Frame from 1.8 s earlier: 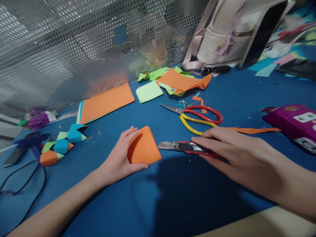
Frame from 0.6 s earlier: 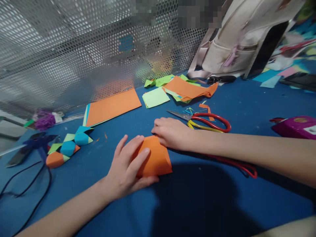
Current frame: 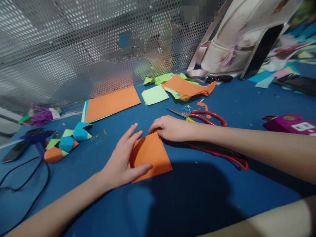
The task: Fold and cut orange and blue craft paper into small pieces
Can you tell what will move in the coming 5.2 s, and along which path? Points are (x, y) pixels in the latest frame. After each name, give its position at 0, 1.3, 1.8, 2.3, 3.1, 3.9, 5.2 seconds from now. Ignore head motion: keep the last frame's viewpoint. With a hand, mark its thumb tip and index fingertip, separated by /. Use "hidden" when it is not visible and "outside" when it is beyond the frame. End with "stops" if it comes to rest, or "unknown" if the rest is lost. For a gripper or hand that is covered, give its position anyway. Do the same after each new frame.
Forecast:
orange paper squares stack: (151, 157) (150, 158) (139, 146) (144, 159) (142, 162) (138, 155) (139, 169)
left hand: (148, 161)/(144, 131) (141, 159)/(139, 153) (131, 157)/(134, 140) (115, 160)/(114, 147) (127, 160)/(135, 148) (118, 173)/(139, 149) (137, 179)/(137, 158)
right hand: (158, 130)/(149, 134) (162, 157)/(155, 140) (148, 152)/(146, 141) (157, 156)/(155, 155) (153, 159)/(149, 149) (152, 156)/(149, 133) (151, 160)/(148, 138)

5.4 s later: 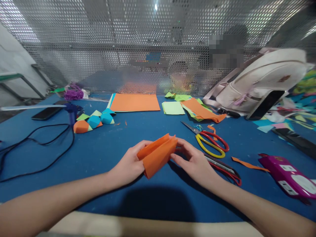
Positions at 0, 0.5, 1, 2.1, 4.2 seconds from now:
orange paper squares stack: (158, 155) (160, 157) (157, 148) (157, 148) (161, 151)
red and black utility knife: (221, 168) (221, 168) (221, 168) (221, 168) (205, 156)
left hand: (160, 159)/(160, 149) (152, 155)/(158, 149) (159, 156)/(162, 148) (153, 140)/(149, 143) (157, 141)/(155, 144)
right hand: (171, 154)/(167, 140) (174, 160)/(172, 152) (171, 156)/(168, 160) (170, 154)/(174, 161) (211, 165)/(196, 160)

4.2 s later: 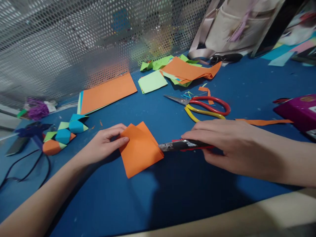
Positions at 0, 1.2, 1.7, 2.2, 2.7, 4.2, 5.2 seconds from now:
orange paper squares stack: (140, 149) (147, 151) (146, 151) (146, 155) stops
red and black utility knife: (188, 145) (191, 153) (187, 156) (185, 157) (187, 163) (190, 171) (196, 188)
left hand: (130, 139)/(132, 142) (140, 199)/(158, 163) (142, 184)/(156, 160) (148, 151)/(163, 147) (148, 152)/(163, 147) (150, 156)/(163, 146) (150, 156)/(162, 146)
right hand: (204, 146)/(185, 145) (202, 149)/(188, 152) (201, 151)/(185, 152) (204, 152)/(184, 150) (209, 161)/(190, 157) (212, 167)/(190, 161) (219, 185)/(192, 173)

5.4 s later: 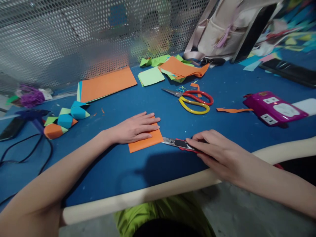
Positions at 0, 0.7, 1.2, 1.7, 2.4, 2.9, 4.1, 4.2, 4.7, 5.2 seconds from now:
red and black utility knife: (185, 145) (182, 149) (179, 150) (175, 150) (170, 153) (166, 154) (157, 155) (154, 155) (153, 156) (167, 148)
right hand: (200, 151)/(181, 145) (197, 156)/(180, 151) (197, 157)/(179, 151) (192, 156)/(174, 150) (186, 156)/(169, 154) (183, 155)/(168, 155) (174, 156)/(159, 155) (172, 156)/(158, 155) (170, 157)/(155, 155) (185, 152)/(167, 143)

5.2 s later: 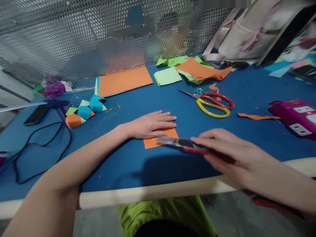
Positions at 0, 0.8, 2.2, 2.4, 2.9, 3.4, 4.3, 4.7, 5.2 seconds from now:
orange paper squares stack: (160, 134) (158, 131) (145, 117) (145, 119) (147, 117) (154, 124) (152, 125) (151, 125) (148, 125)
red and black utility knife: (193, 145) hidden (228, 130) stops
left hand: (165, 134)/(176, 127) (151, 112)/(150, 109) (136, 122)/(141, 122) (136, 123)/(140, 120) (131, 121)/(133, 130) (136, 126)/(137, 130) (131, 123)/(132, 129) (128, 123)/(127, 128) (131, 122)/(135, 126)
right hand: (206, 153)/(187, 142) (167, 124)/(162, 114) (156, 107)/(160, 112) (158, 107)/(164, 115) (160, 108)/(160, 108) (157, 111)/(163, 110) (159, 113)/(163, 112) (161, 114)/(162, 115) (164, 113)/(159, 116)

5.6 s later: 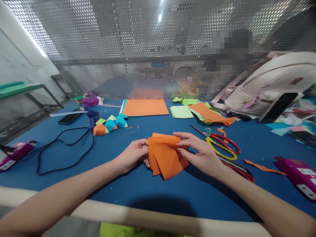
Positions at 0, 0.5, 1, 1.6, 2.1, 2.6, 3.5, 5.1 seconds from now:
orange paper squares stack: (167, 155) (166, 153) (171, 148) (167, 145) (163, 144) (164, 146) (163, 143) (161, 144)
left hand: (158, 149)/(157, 148) (151, 147)/(147, 145) (151, 145)/(150, 142) (160, 150)/(161, 141) (153, 145)/(153, 139) (157, 151)/(157, 140) (155, 148)/(159, 142) (158, 144)/(158, 140)
right hand: (180, 147)/(176, 149) (185, 149)/(178, 150) (183, 140)/(183, 137) (175, 141)/(180, 128) (170, 149)/(169, 138) (171, 150)/(167, 140) (169, 148)/(163, 145) unknown

